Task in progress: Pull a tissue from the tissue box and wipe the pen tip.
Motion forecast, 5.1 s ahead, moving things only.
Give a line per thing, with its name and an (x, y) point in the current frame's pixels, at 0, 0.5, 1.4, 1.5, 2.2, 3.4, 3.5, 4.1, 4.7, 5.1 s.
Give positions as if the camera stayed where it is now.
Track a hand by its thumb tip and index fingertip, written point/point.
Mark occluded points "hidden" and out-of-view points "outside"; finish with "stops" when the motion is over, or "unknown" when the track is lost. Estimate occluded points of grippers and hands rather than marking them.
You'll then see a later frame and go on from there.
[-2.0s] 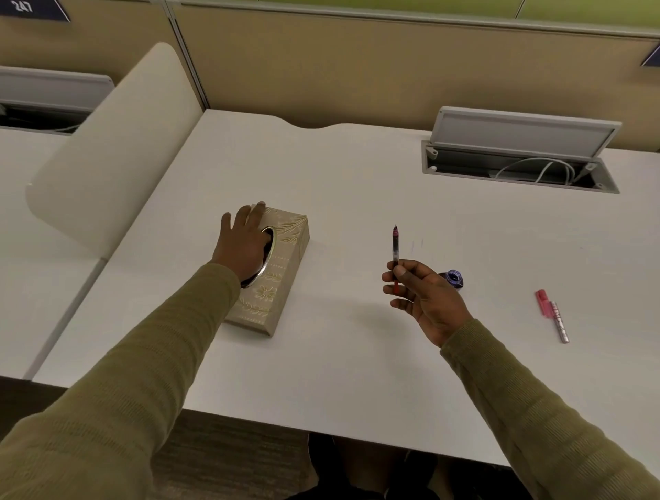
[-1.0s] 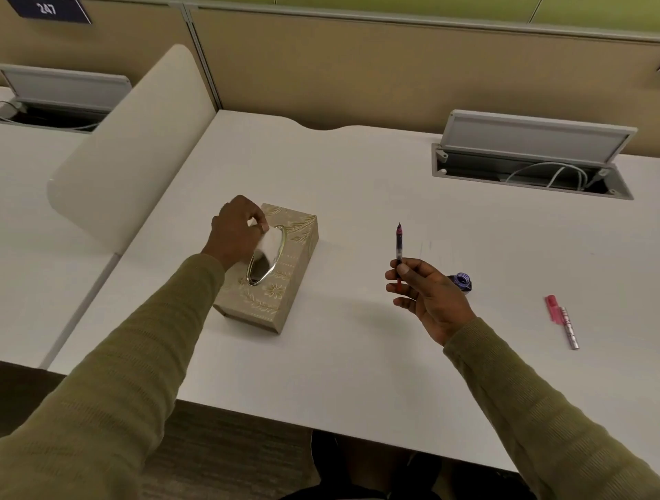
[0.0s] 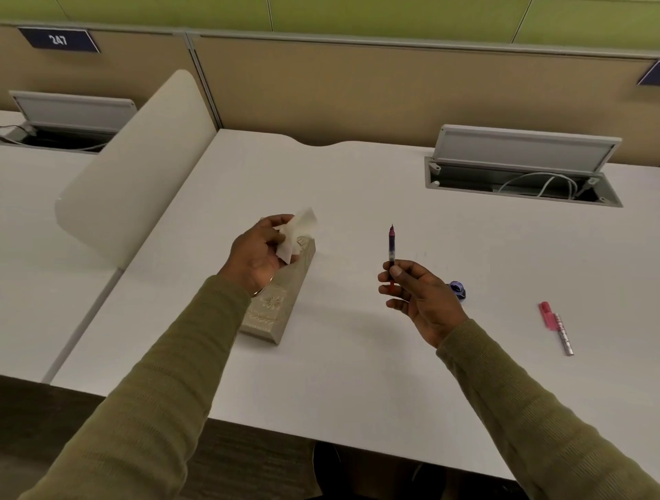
white tissue: (295, 233) (370, 243) (459, 266) (466, 266) (482, 249) (515, 229) (513, 228) (510, 235) (512, 236) (506, 236)
pink-tipped fountain pen (nib section): (392, 255) (410, 249) (503, 251) (511, 251) (517, 250) (520, 266) (520, 267) (520, 249) (518, 259) (517, 266)
left hand: (282, 240)/(291, 223) (366, 247)/(368, 246) (448, 247)/(451, 244) (453, 246)/(455, 241) (473, 228)/(468, 231) (498, 229)/(501, 223) (493, 226)/(499, 219) (492, 241)/(502, 232) (508, 236)/(509, 231) (496, 235)/(501, 231)
right hand: (393, 269)/(384, 266) (410, 263)/(401, 258) (505, 265)/(494, 261) (513, 265)/(501, 259) (523, 269)/(514, 266) (525, 266)/(507, 274) (526, 267)/(507, 275) (532, 268)/(533, 271) (526, 271)/(513, 277) (518, 271)/(513, 273)

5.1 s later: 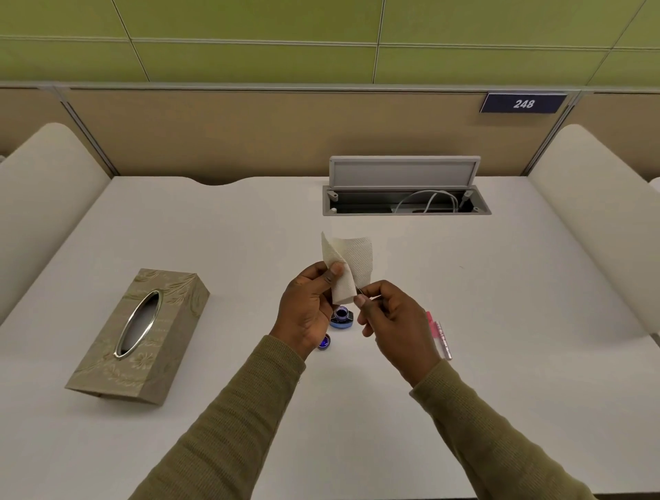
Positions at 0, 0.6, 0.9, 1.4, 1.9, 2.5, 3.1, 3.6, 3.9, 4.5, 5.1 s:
white tissue: (348, 264) (326, 271) (341, 270) (345, 274) (308, 254) (340, 283) (351, 279) (342, 277) (333, 279) (340, 281) (321, 274)
pink-tipped fountain pen (nib section): (359, 292) (350, 278) (354, 281) (350, 287) (346, 292) (349, 283) (351, 281) (354, 279) (355, 277) (357, 292) (360, 293)
left hand: (339, 265)/(343, 260) (322, 266)/(325, 260) (314, 266)/(333, 265) (332, 276)/(337, 268) (300, 255)/(301, 249) (324, 276)/(339, 273) (338, 275)/(344, 271) (327, 276)/(336, 268) (318, 272)/(324, 273) (336, 278)/(344, 269) (316, 264)/(319, 257)
right hand: (360, 296)/(357, 298) (365, 295)/(348, 304) (364, 297)/(358, 304) (357, 304)/(356, 311) (360, 308)/(352, 317) (363, 297)/(352, 311) (358, 308)/(354, 302) (367, 299)/(349, 307) (370, 297)/(350, 306) (365, 302)/(361, 306) (374, 312)/(366, 317)

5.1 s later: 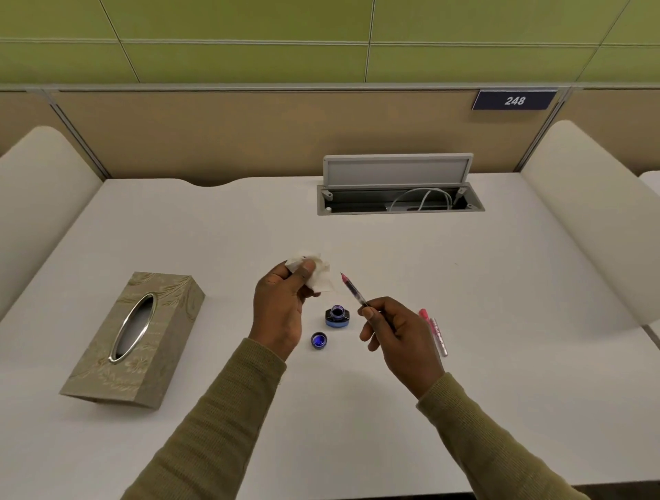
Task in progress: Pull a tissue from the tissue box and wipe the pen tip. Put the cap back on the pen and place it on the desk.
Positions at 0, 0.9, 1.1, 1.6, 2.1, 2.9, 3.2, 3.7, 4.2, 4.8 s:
white tissue: (316, 273) (378, 351) (393, 348) hidden hidden (401, 342) (388, 338) (372, 326) (363, 313) (340, 266)
pink-tipped fountain pen (nib section): (355, 292) (451, 318) (467, 323) (487, 328) (497, 314) (445, 271) (426, 268) (405, 268) (387, 257) (370, 266)
translucent patterned pen barrel: (439, 338) (439, 338) (439, 338) (440, 332) (453, 338) (420, 326) (407, 319) (391, 308) (381, 295) (376, 309)
left hand: (310, 264)/(313, 256) (378, 350)/(390, 335) (399, 331)/(405, 337) (456, 338)/(432, 344) (455, 348)/(446, 352) (421, 341)/(411, 345) (405, 337)/(397, 342) (387, 325)/(379, 332) (380, 310)/(372, 319) (372, 252)/(365, 260)
right hand: (369, 310)/(361, 315) (456, 337)/(444, 337) (472, 343)/(460, 343) (492, 346)/(478, 344) (498, 328)/(491, 322) (445, 282)/(436, 279) (424, 281)/(416, 279) (410, 277)/(392, 280) (391, 277)/(381, 273) (373, 299)/(370, 299)

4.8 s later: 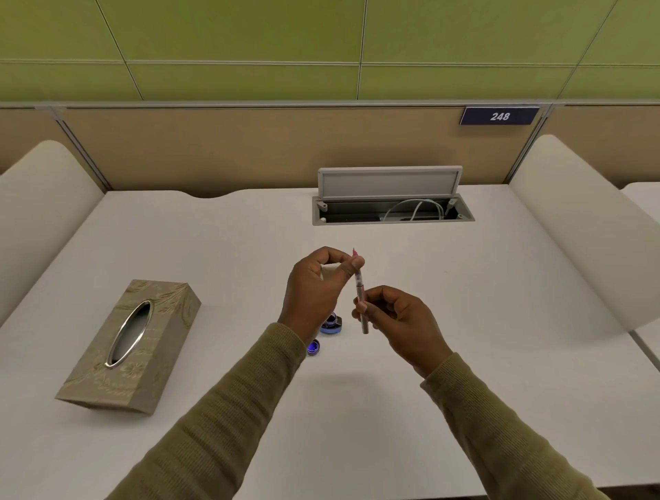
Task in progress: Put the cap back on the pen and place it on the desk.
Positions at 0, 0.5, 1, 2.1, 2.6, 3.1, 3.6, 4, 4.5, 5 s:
white tissue: (329, 270) (327, 278) (325, 281) (339, 286) (342, 287) (350, 322) (356, 325) (364, 328) (368, 350) (372, 358)
pink-tipped fountain pen (nib section): (358, 270) (354, 275) (353, 275) (364, 280) (366, 279) (369, 283) (373, 287) (386, 289) (433, 317) (422, 323)
translucent patterned pen barrel: (363, 311) (367, 297) (368, 299) (382, 307) (378, 296) (387, 309) (384, 300) (401, 323) (439, 330) (428, 336)
left hand: (358, 257)/(353, 265) (353, 268)/(355, 272) (353, 268)/(353, 272) (366, 274)/(367, 279) (368, 275)/(369, 279) (375, 277)/(375, 281) (376, 281)/(377, 288) (387, 287)/(388, 288) (386, 313)/(387, 316) (385, 320)/(390, 327)
right hand: (361, 303)/(358, 303) (366, 300)/(359, 296) (366, 298)/(362, 303) (385, 290)/(366, 305) (378, 294)/(372, 302) (386, 293)/(375, 309) (387, 297)/(375, 312) (396, 307)/(385, 316) (440, 332)/(439, 333) (427, 340)/(433, 335)

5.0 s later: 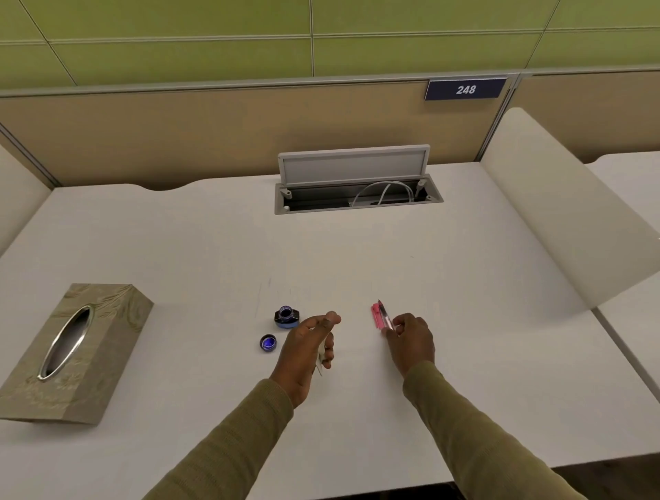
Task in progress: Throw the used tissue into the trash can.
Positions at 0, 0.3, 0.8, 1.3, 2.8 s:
white tissue: (321, 355) (327, 349) (340, 350) (359, 379) outside
left hand: (333, 315)/(341, 320) (329, 309)/(346, 320) (331, 331)/(356, 330) (346, 340)/(377, 361) outside
right hand: (388, 329)/(394, 323) (386, 325)/(396, 321) (392, 330)/(397, 325) (357, 390)/(364, 376) outside

